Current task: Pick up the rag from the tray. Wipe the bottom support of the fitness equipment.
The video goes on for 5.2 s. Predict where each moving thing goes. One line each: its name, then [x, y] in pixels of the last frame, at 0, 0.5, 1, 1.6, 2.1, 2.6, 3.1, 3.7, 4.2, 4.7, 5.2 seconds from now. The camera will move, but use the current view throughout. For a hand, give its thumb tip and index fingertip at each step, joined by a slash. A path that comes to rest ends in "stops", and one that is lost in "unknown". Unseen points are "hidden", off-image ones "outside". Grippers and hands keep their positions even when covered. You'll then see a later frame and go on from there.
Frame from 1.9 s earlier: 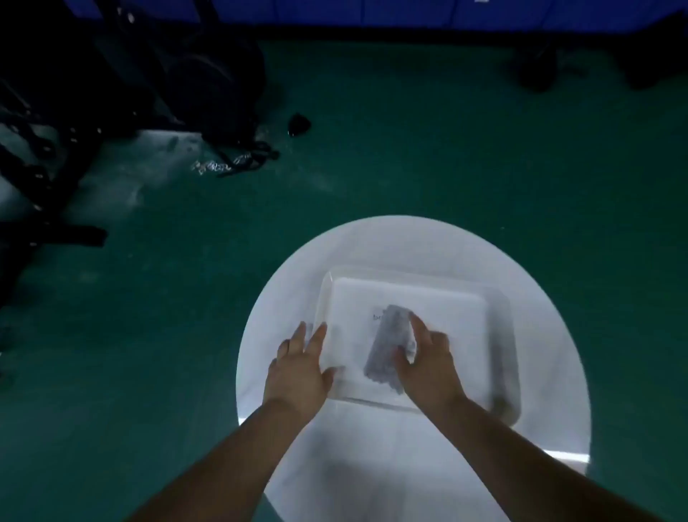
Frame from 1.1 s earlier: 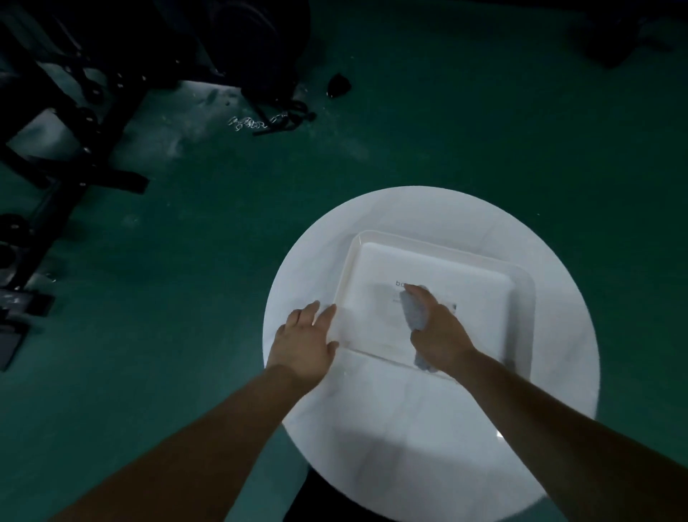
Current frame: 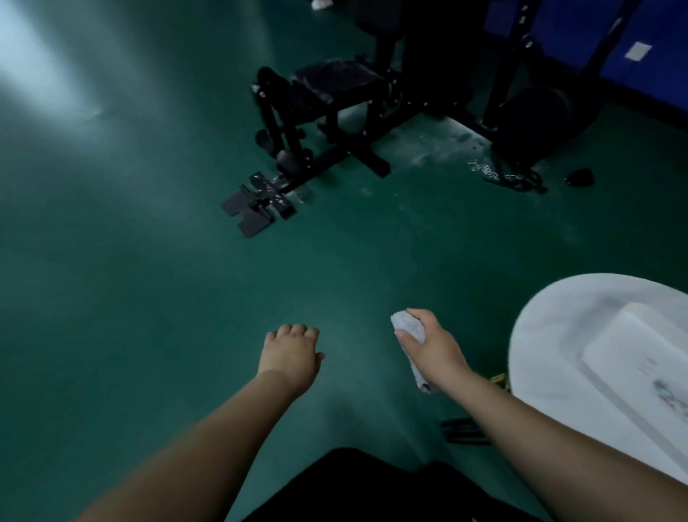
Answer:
gray rag: [412, 347] [311, 255] [236, 190] [195, 138] [227, 92] [240, 81] [258, 88] [252, 92] [251, 97] [264, 126] [265, 134]
left hand: [324, 348]/[316, 327] [235, 278]/[228, 268] [171, 207]/[169, 201] [141, 139]/[145, 133] [185, 91]/[191, 86] [222, 75]/[231, 70] [248, 93]/[257, 83] [252, 98]/[264, 80] [254, 98]/[263, 82] [259, 108]/[260, 82] [263, 117]/[264, 99]
right hand: [400, 328]/[406, 310] [297, 243]/[307, 237] [223, 180]/[233, 177] [189, 127]/[201, 127] [224, 84]/[233, 85] [236, 76]/[248, 76] [255, 89]/[262, 85] [252, 100]/[251, 86] [254, 105]/[254, 93] [265, 134]/[264, 123] [267, 139]/[267, 131]

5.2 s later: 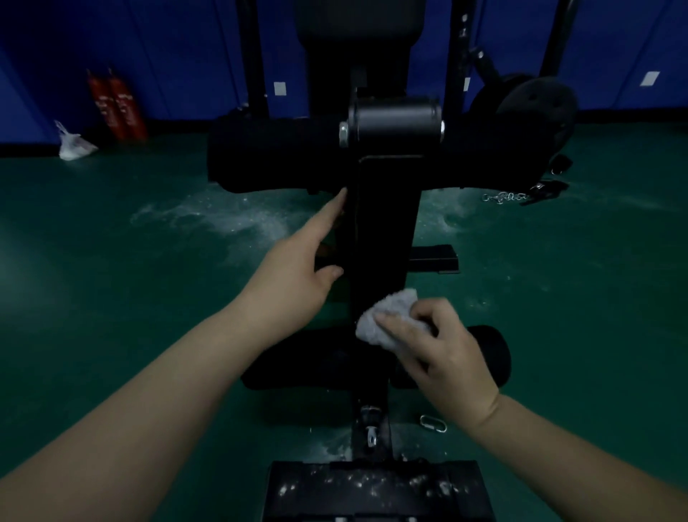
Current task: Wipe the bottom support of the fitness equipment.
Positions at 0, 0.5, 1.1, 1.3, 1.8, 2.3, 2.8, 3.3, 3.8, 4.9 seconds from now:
gray rag: [389, 321] [443, 277] [415, 310] [410, 364] [396, 387] [398, 416] [399, 407] [415, 398] [408, 388] [374, 384]
left hand: [342, 268]/[348, 183] [377, 276]/[362, 251] [371, 275]/[370, 288] [366, 278]/[360, 285] [356, 328]/[358, 280] [332, 385]/[334, 329] [332, 362]/[336, 314] [330, 359]/[330, 318] [330, 354]/[332, 318] [331, 361]/[325, 323]
right hand: [396, 335]/[382, 305] [437, 271]/[454, 234] [411, 294]/[407, 266] [410, 369]/[407, 342] [401, 394]/[399, 372] [401, 431]/[394, 394] [407, 437]/[401, 390] [420, 427]/[413, 388] [411, 414]/[408, 373] [368, 399]/[373, 374]

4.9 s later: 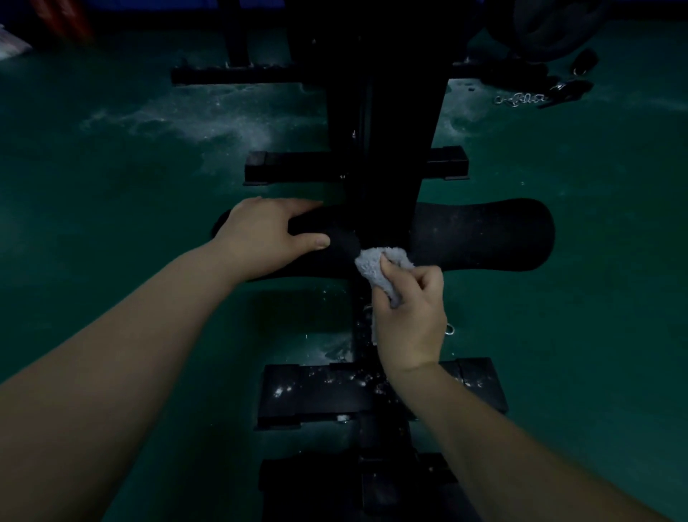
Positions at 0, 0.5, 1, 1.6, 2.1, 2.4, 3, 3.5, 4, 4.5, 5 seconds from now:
gray rag: [383, 270] [399, 313] [400, 312] [372, 355] [388, 334] [405, 324] [398, 349] [394, 357] [430, 368] [456, 360] [503, 349]
left hand: [331, 238]/[320, 201] [331, 234]/[321, 199] [324, 252]/[318, 209] [326, 400]/[309, 339] [320, 412]/[310, 347] stops
right hand: [376, 288]/[381, 258] [403, 315]/[414, 291] [404, 308]/[410, 288] [384, 363]/[369, 341] [396, 336]/[386, 325] [422, 329]/[399, 308] [403, 368]/[398, 345] [397, 372]/[400, 345] [433, 374]/[434, 363] [463, 369]/[455, 345] [502, 357]/[502, 331]

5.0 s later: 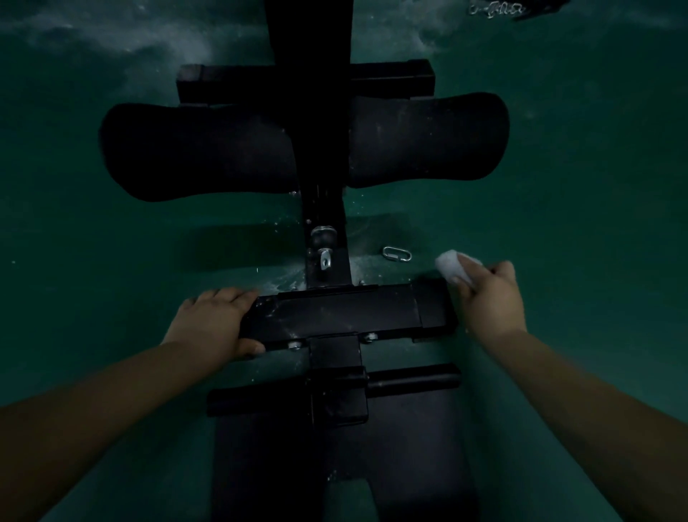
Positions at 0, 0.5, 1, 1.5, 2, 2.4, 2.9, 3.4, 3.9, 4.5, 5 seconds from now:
gray rag: [457, 269] [410, 273] [418, 295] [406, 318] [279, 315] [294, 293] [249, 313] [285, 331] [328, 328] [300, 328] [361, 383]
left hand: [270, 341]/[259, 279] [268, 342]/[259, 278] [268, 342]/[259, 278] [268, 335]/[259, 280] [284, 278]/[289, 269] [298, 304]/[291, 278] [221, 334]/[253, 312] [254, 336]/[303, 328] [319, 336]/[334, 308] [285, 331]/[307, 307] [341, 383]/[385, 375]
right hand: [455, 277]/[457, 253] [406, 279]/[416, 270] [430, 315]/[411, 293] [416, 336]/[400, 310] [282, 324]/[280, 281] [379, 319]/[380, 286] [368, 324]/[369, 286] [351, 319]/[351, 279] [356, 321]/[352, 281] [363, 319]/[351, 285] [362, 318]/[351, 284]

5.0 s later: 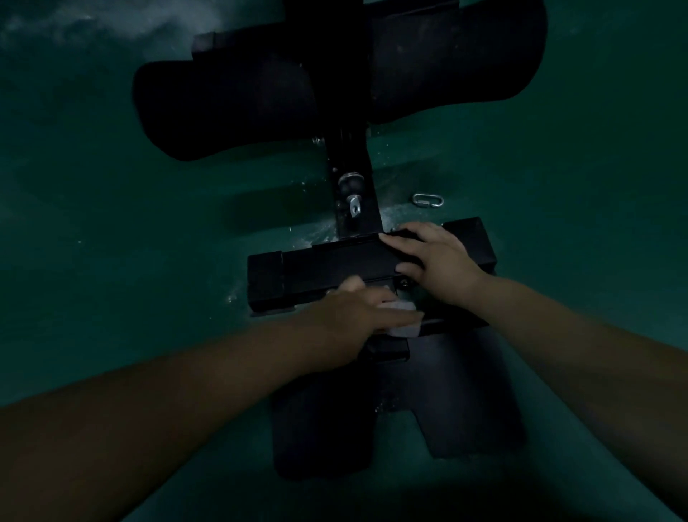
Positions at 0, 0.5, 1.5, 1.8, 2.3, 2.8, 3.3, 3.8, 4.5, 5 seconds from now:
gray rag: [400, 319] [401, 350] [373, 391] [313, 386] [300, 379] [345, 279] [303, 260] [286, 280] [285, 224] [285, 236]
left hand: [380, 319]/[423, 309] [362, 372]/[403, 356] [339, 407]/[385, 388] [267, 409]/[316, 386] [261, 392]/[310, 385] [313, 297]/[368, 266] [277, 286]/[317, 245] [246, 310]/[295, 274] [269, 226]/[289, 207] [278, 244]/[299, 238]
right hand: [396, 262]/[383, 231] [396, 261]/[383, 228] [397, 262]/[382, 229] [397, 262]/[382, 230] [397, 263]/[383, 229] [388, 263]/[380, 225] [383, 261]/[378, 225] [385, 263]/[380, 226] [369, 246]/[373, 206] [367, 245]/[381, 205]

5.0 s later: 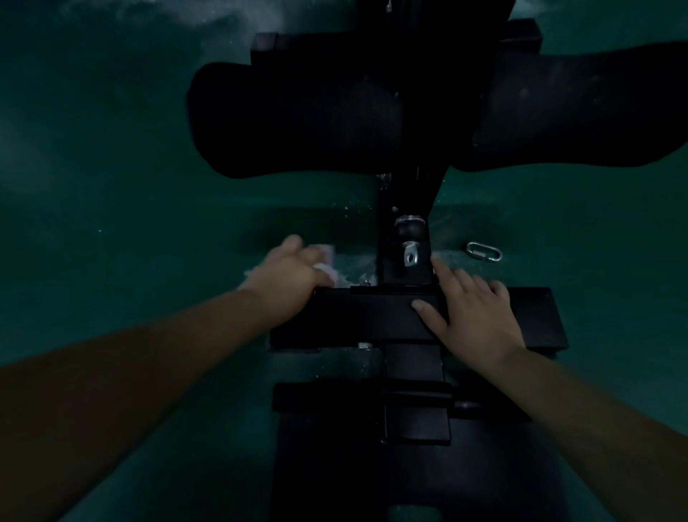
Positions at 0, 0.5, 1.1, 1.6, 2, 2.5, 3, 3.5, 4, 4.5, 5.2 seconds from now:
gray rag: [321, 268] [365, 259] [394, 258] [374, 246] [353, 253] [376, 235] [410, 277] [465, 234] [463, 239] [532, 275] [558, 278]
left hand: [312, 277]/[336, 272] [340, 266]/[364, 236] [379, 281]/[410, 261] [348, 264]/[391, 235] [329, 256]/[363, 234] [370, 227]/[376, 207] [439, 284]/[420, 280] [384, 305]/[377, 265] [395, 318]/[378, 267] [381, 324]/[371, 268] [364, 326]/[364, 270]
right hand: [417, 300]/[437, 253] [417, 298]/[436, 258] [417, 299]/[437, 262] [418, 297]/[437, 257] [423, 296]/[436, 248] [421, 296]/[436, 251] [422, 272]/[414, 258] [469, 236]/[469, 234] [488, 249]/[464, 223] [547, 297]/[540, 265] [556, 293]/[561, 286]

